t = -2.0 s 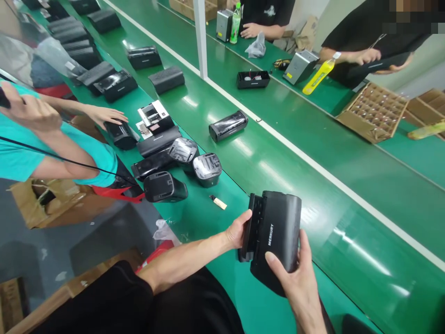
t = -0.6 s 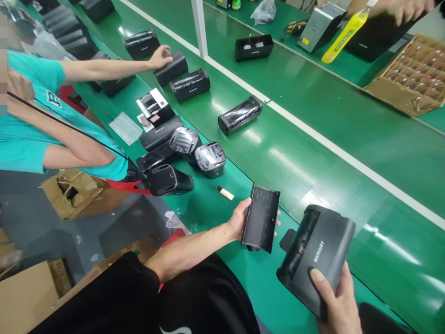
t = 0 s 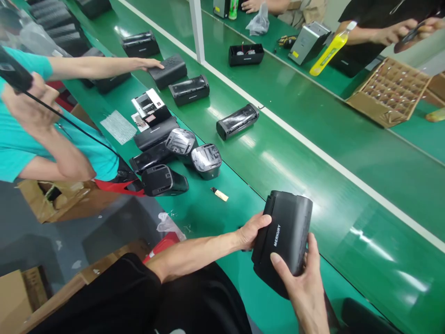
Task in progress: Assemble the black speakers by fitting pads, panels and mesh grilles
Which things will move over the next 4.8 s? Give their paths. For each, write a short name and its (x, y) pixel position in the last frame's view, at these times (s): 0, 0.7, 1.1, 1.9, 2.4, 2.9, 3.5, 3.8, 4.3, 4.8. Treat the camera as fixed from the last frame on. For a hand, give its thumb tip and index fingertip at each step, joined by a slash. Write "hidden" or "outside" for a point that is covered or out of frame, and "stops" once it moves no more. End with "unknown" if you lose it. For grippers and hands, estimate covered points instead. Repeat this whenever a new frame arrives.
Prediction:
black speaker body: (284, 241) (304, 237) (351, 307) (347, 301) outside outside (301, 285) (302, 280) (313, 272) (379, 229)
curved black grille panel: (262, 237) (284, 238) (326, 311) (367, 291) hidden hidden (303, 284) (304, 280) (315, 271) (384, 229)
left hand: (270, 217)/(285, 217) (277, 209)/(273, 201) (268, 220)/(279, 198) (271, 222)/(281, 228) (252, 232)/(255, 211) (252, 247)/(255, 214) (257, 228)/(246, 222) (261, 228)/(252, 223) (258, 238)/(257, 222) (287, 202)/(279, 187)
right hand: (272, 252)/(309, 234) (274, 250)/(320, 252) (290, 283)/(311, 268) (278, 290)/(308, 267) (297, 287)/(302, 260) unknown

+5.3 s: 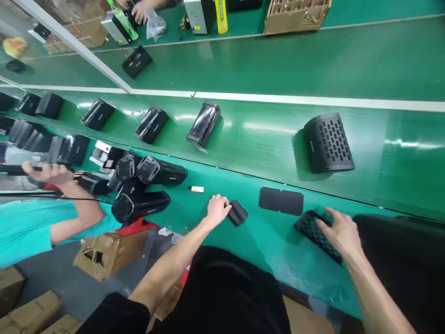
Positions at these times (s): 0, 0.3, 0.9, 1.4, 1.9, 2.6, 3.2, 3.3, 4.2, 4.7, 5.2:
curved black grille panel: (318, 234) (286, 239) (256, 233) (256, 233) (256, 233) (256, 233) (256, 233) (256, 233) (261, 230) (265, 235) (261, 232)
thin black mesh sheet: hidden hidden hidden (285, 200) (288, 203) (283, 201) (332, 219) (363, 225) (265, 229) (265, 236) (261, 232)
small folded black pad: (238, 212) (233, 203) (264, 192) (281, 198) (282, 201) (279, 198) (284, 201) stops
left hand: (232, 206)/(228, 206) (228, 199)/(226, 201) (272, 214)/(271, 212) (267, 213)/(270, 211) (266, 208)/(274, 204) (269, 199)/(267, 192) (268, 197)/(270, 185) (268, 197)/(270, 184) (266, 224)/(273, 218) (255, 222)/(258, 223) (247, 219)/(245, 221)
right hand: (318, 212)/(324, 206) (292, 226)/(286, 224) (278, 188)/(273, 192) (300, 207)/(300, 204) (317, 210)/(316, 211) (283, 202)/(280, 206) (380, 229)/(378, 242) (408, 242)/(403, 251) (301, 232)/(294, 228) (284, 236)/(279, 233) (276, 233)/(275, 238)

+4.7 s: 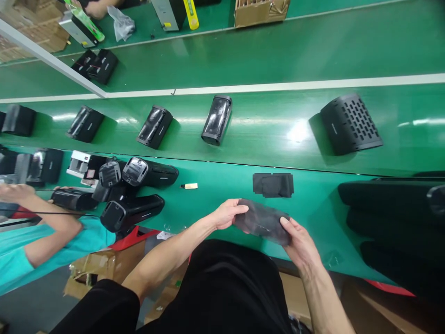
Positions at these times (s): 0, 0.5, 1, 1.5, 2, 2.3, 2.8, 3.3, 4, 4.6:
left hand: (251, 209)/(253, 209) (243, 210)/(242, 212) (238, 206)/(237, 200) (242, 206)/(236, 197) (239, 207)/(235, 200) (239, 206)/(235, 201) (238, 209)/(234, 202) (244, 209)/(234, 203) (243, 210)/(232, 203) (239, 210)/(235, 201)
right hand: (280, 217)/(274, 215) (272, 217)/(272, 222) (275, 219)/(278, 216) (281, 216)/(284, 212) (284, 216)/(288, 215) (287, 215)/(289, 216) (287, 216)/(289, 215) (289, 215)/(289, 214) (286, 215)/(288, 213) (288, 214)/(292, 212)

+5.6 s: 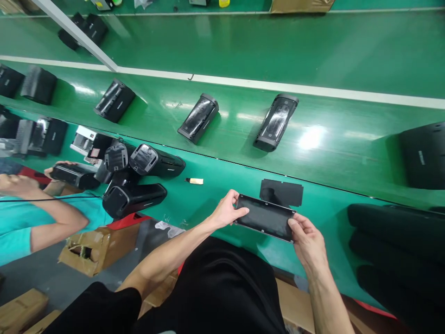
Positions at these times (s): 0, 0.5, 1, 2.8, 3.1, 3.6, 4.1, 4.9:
curved black grille panel: (265, 218) (266, 215) (263, 221) (230, 170) (226, 166) (241, 172) (250, 183) (254, 175)
thin black mesh sheet: (265, 218) (266, 215) (263, 221) (230, 170) (226, 166) hidden hidden hidden
black speaker body: (276, 122) (276, 122) (276, 122) hidden (259, 117) (248, 172) (243, 180) (245, 168)
left hand: (251, 210)/(239, 201) (249, 202)/(239, 200) (242, 182)/(250, 204) (215, 158)/(238, 161) (212, 156)/(238, 153) (235, 162)/(256, 164) (242, 170)/(266, 168) (255, 161)/(255, 153)
right hand: (290, 218)/(292, 216) (290, 214)/(292, 212) (283, 208)/(282, 204) unknown

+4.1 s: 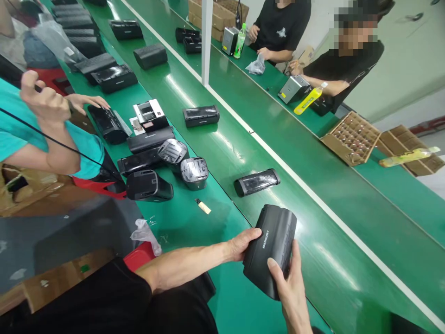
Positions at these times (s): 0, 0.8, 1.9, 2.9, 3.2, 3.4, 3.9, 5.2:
curved black grille panel: (254, 243) (264, 240) (272, 277) (287, 259) (283, 270) hidden hidden (357, 263)
black speaker body: (272, 249) (283, 243) (303, 280) (284, 268) (283, 299) (279, 296) (270, 287) (348, 258)
left hand: (259, 230)/(273, 240) (276, 232)/(269, 220) (259, 241)/(275, 210) (268, 242)/(267, 241) (269, 250)/(276, 298) (252, 234)/(257, 241) (245, 263)/(250, 234) (201, 282)/(205, 268)
right hand: (269, 256)/(293, 240) (263, 262)/(295, 270) (278, 314)/(314, 298) (259, 312)/(291, 302) (301, 332)/(323, 285) (291, 329)/(305, 287) (273, 317)/(285, 294) (352, 277)/(325, 259)

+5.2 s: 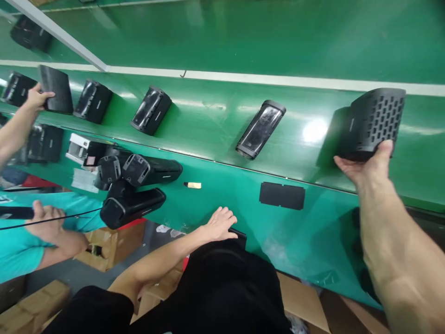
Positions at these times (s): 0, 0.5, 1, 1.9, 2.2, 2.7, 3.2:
small folded black pad: (238, 239) (247, 228) (264, 194) hidden hidden hidden hidden
black speaker body: (261, 129) (261, 129) (261, 129) (222, 145) (66, 217) (73, 250) (90, 218)
black speaker body: (132, 206) (132, 206) (132, 206) (132, 206) (132, 206) (115, 212) (110, 202)
left hand: (237, 238)/(235, 226) (253, 219)/(238, 224) (268, 186)/(260, 185) (210, 157)/(201, 116) outside (91, 253)/(66, 234) (102, 227)/(81, 202)
right hand: (387, 140)/(347, 143) (248, 237)/(252, 217) (279, 195)/(283, 207) unknown

